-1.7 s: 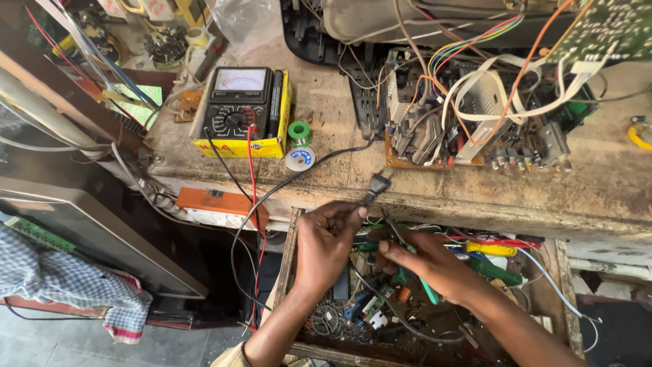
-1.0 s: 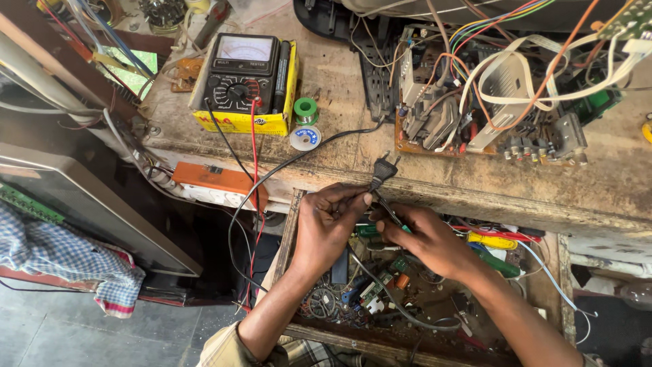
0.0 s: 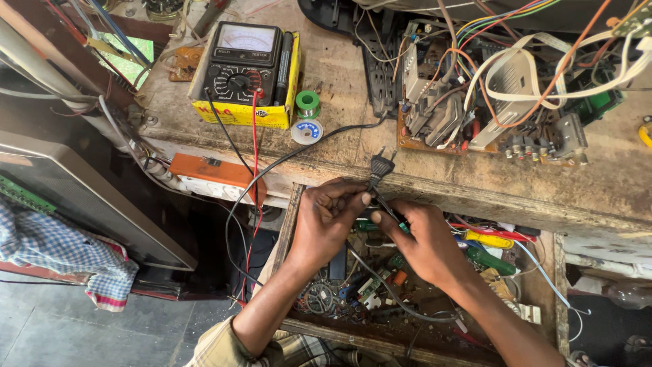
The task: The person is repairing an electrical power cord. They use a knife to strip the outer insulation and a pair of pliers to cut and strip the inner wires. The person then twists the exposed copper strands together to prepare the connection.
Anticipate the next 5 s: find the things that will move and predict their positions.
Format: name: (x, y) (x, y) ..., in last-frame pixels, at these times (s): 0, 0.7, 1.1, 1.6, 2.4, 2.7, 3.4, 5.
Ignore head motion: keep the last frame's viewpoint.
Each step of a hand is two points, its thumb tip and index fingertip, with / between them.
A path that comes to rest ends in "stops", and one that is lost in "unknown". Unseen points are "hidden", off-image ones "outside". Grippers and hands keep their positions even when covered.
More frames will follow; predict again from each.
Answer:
black power cord: (229, 218) (228, 221) (228, 219) (228, 219) (229, 219) (230, 218) (233, 218) (244, 216)
black two-pin plug: (381, 166) (382, 170) (382, 170) (388, 176) (385, 176) (382, 178) (388, 204) hidden
green-handled cutting pliers: (396, 219) (400, 220) (401, 219) (399, 219) (393, 224) (395, 229) (390, 231) hidden
left hand: (366, 198)/(370, 190) (365, 198)/(368, 190) (364, 200)/(366, 191) (364, 199)/(369, 195) (361, 200)/(370, 202) (366, 204)/(372, 200) (364, 218)/(364, 223) (377, 254)/(386, 245)
right hand: (374, 219)/(382, 217) (379, 219)/(381, 222) (379, 220)/(380, 225) (380, 224)/(379, 225) (376, 224)/(373, 233) (380, 227)/(383, 244) (379, 235)/(391, 259) outside

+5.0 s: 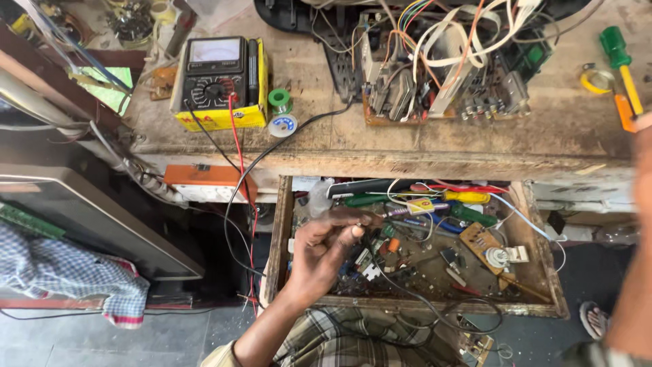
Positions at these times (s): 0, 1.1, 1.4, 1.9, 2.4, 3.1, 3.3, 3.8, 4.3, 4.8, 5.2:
black power cord: (226, 216) (221, 229) (209, 229) (247, 230) (240, 212) (257, 193) (262, 189) (258, 170) (272, 163) (251, 246) (231, 269)
green-handled cutting pliers: hidden (499, 256) (558, 252) (484, 235) (433, 230) (444, 239) (447, 241) (443, 269) stops
left hand: (358, 232)/(365, 222) (411, 285)/(424, 277) (332, 323)/(351, 314) (170, 286)/(169, 263) (384, 258)/(388, 254) (307, 229)/(309, 224) (303, 212)/(302, 215) (284, 195)/(283, 203) (293, 189)/(290, 194) (307, 158)/(306, 154) (306, 146)/(310, 144)
right hand: (614, 137)/(621, 134) (469, 242)/(466, 237) (536, 237)/(526, 237) (477, 213)/(479, 206) (412, 226)/(406, 214) (388, 278)/(397, 243) (403, 282)/(408, 269) (416, 249)/(395, 226) (426, 235)/(416, 224) (402, 236)/(398, 221) (470, 238)/(464, 213)

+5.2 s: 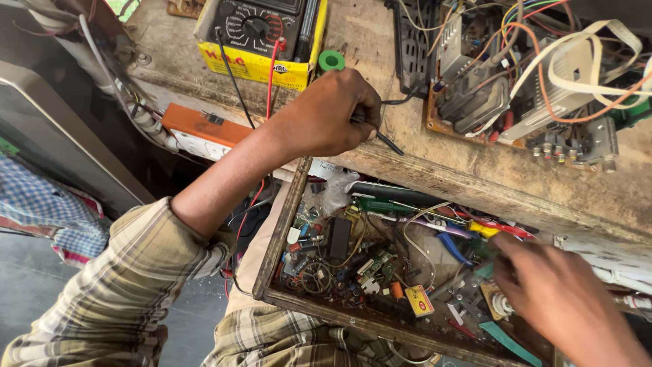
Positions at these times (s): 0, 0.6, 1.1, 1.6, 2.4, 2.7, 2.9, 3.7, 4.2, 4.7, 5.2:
black power cord: (236, 245) (225, 270) (268, 176) (272, 167) (222, 286) stops
slim metal knife: hidden (464, 173) (440, 155) (441, 154) (440, 142) (443, 153) (436, 159) (438, 163) (445, 171) (443, 182) (453, 180)
left hand: (364, 126)/(369, 125) (359, 132)/(366, 126) (360, 130)/(366, 121) (366, 119)/(363, 117) (361, 116)/(362, 113) (360, 117)/(361, 116) (355, 116)/(358, 120) (354, 115)/(356, 116) (352, 115)/(355, 119) stops
right hand: (497, 277)/(497, 249) (444, 174)/(436, 153) (413, 157)/(406, 145) (407, 153)/(399, 142) (410, 141)/(401, 138) (403, 148)/(393, 142) (405, 150)/(392, 144) (406, 155)/(393, 147) (414, 162)/(402, 154) (409, 172)/(402, 162) (419, 176)/(410, 163)

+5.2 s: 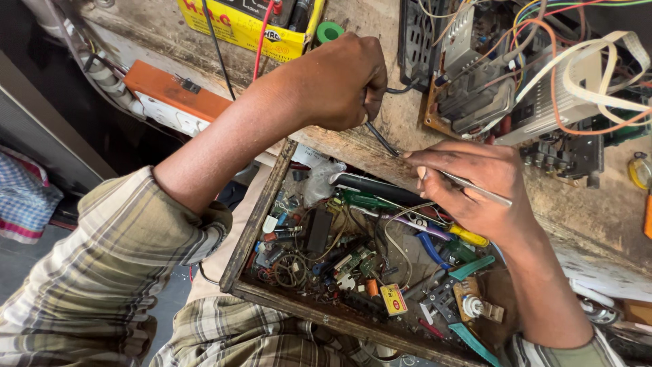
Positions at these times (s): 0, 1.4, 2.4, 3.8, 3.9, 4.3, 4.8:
black power cord: (206, 275) hidden (286, 144) stops
slim metal knife: (458, 180) hidden (455, 209) (438, 218) (439, 220) (440, 218) (431, 217)
left hand: (357, 102)/(361, 110) (351, 118)/(359, 107) (398, 208)/(399, 195) (383, 206)/(375, 212) (381, 207)/(375, 214) (384, 216)/(381, 222) (403, 225)/(379, 234)

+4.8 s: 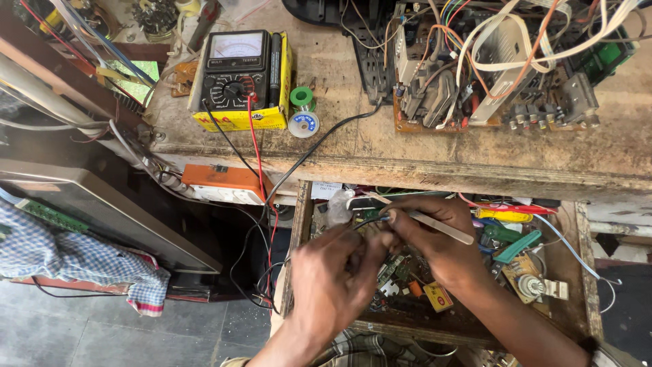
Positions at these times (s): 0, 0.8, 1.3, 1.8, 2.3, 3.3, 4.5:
black power cord: (269, 198) (267, 203) (255, 214) (237, 229) (307, 250) (301, 220) (275, 246)
slim metal knife: (423, 218) (414, 226) (430, 220) (457, 271) (444, 270) (425, 269) (425, 269)
left hand: (379, 235)/(365, 248) (382, 242)/(378, 252) (405, 268)/(398, 271) (433, 308)/(414, 315) (422, 340)/(427, 336) (396, 287)/(394, 282) (241, 316)/(231, 304)
right hand: (394, 222)/(387, 215) (395, 231)/(381, 220) (406, 222)/(396, 223) (436, 270)/(425, 276) (463, 272)/(457, 276) (480, 284)/(463, 235) (479, 300)/(489, 266)

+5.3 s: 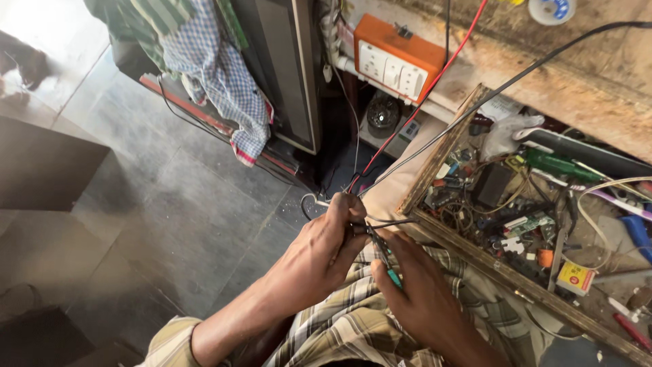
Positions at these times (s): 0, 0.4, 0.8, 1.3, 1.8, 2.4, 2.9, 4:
black power cord: (407, 160) (399, 164) (399, 164) (402, 163) (402, 168) (399, 172) (392, 175) (413, 154)
green-handled cutting pliers: (387, 265) (388, 259) (386, 256) (387, 259) (389, 262) (390, 267) (390, 276) (412, 275)
left hand: (366, 240)/(356, 209) (364, 240)/(359, 209) (365, 238)/(371, 222) (368, 238)/(375, 220) (371, 243)/(376, 229) (372, 252)/(385, 239) (365, 265)/(384, 261) (368, 241)/(377, 233)
right hand: (377, 265)/(387, 233) (378, 261)/(384, 259) (371, 263)/(369, 249) (371, 267)/(373, 241) (376, 270)/(377, 247) (382, 281)/(384, 237) (383, 293)/(378, 253) (382, 278)/(399, 253)

